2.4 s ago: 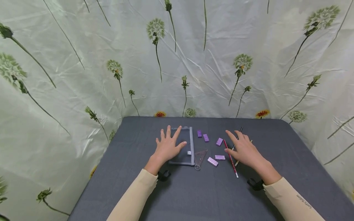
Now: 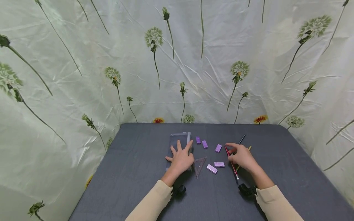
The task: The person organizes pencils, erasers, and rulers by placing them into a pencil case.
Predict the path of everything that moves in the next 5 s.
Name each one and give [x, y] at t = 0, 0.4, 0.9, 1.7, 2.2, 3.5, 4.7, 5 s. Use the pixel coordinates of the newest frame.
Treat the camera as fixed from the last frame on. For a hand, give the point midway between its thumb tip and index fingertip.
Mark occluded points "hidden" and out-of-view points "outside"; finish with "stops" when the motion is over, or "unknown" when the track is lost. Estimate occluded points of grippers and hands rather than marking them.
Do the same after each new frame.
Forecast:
translucent gray mesh pencil case: [180, 150] [181, 149] [187, 148] [187, 146] [189, 146] [189, 147] [185, 148] [184, 148]
red pencil: [231, 162] [231, 160] [226, 159] [218, 156] [201, 149] [194, 141] [187, 140] [182, 144]
left hand: [190, 147] [188, 144] [185, 140] [184, 138] [186, 137] [186, 138] [179, 135] [177, 136]
right hand: [227, 153] [226, 153] [222, 152] [213, 150] [197, 143] [190, 136] [185, 135] [186, 134]

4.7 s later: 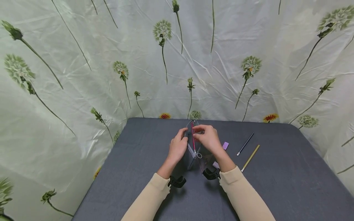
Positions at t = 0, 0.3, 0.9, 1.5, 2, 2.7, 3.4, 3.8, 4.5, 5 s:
clear triangular ruler: [204, 164] [204, 164] [204, 164] [204, 164] [204, 164] [204, 162] [200, 163] [199, 162] [204, 158] [210, 151]
right hand: [192, 132] [193, 131] [200, 131] [203, 141] [203, 154] [200, 163] [200, 163] [199, 161] [202, 158] [209, 151]

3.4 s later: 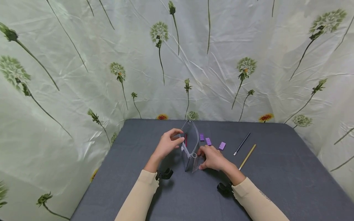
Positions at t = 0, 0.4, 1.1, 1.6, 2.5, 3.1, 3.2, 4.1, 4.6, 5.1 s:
clear triangular ruler: [197, 163] [197, 162] [201, 158] [207, 151] [213, 140] [195, 139] [194, 139] [194, 141] [190, 147] [190, 147]
right hand: [197, 163] [196, 162] [199, 158] [206, 151] [214, 134] [197, 133] [197, 134] [198, 135] [210, 130] [234, 129]

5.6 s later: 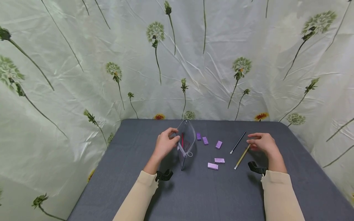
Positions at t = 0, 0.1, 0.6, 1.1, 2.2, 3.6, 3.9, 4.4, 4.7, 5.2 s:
yellow pencil: [243, 156] [243, 156] [243, 157] [243, 157] [249, 150] [228, 134] [218, 133] [209, 137] [206, 138] [203, 138]
right hand: [247, 140] [249, 144] [246, 151] [245, 151] [244, 138] [220, 126] [214, 127] [205, 131] [202, 134] [199, 135]

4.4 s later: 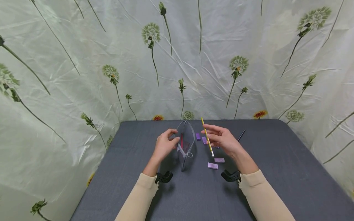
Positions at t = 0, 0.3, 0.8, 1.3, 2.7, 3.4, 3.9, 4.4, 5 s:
yellow pencil: [207, 137] [204, 138] [201, 138] [192, 135] [185, 137] [184, 138] [182, 143] stops
right hand: [204, 131] [200, 134] [197, 135] [189, 132] [180, 137] [181, 137] [195, 128] [214, 126] [232, 130]

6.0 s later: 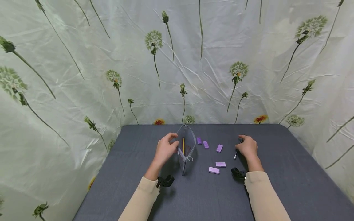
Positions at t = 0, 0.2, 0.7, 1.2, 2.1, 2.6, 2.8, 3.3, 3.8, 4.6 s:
dark blue pencil: [239, 148] [240, 146] [239, 139] [235, 134] [219, 133] [207, 137] [204, 138] [195, 137] [188, 138] [186, 139]
right hand: [238, 141] [239, 141] [240, 136] [235, 132] [218, 132] [207, 135] [204, 136] [195, 136] [185, 137] [183, 139]

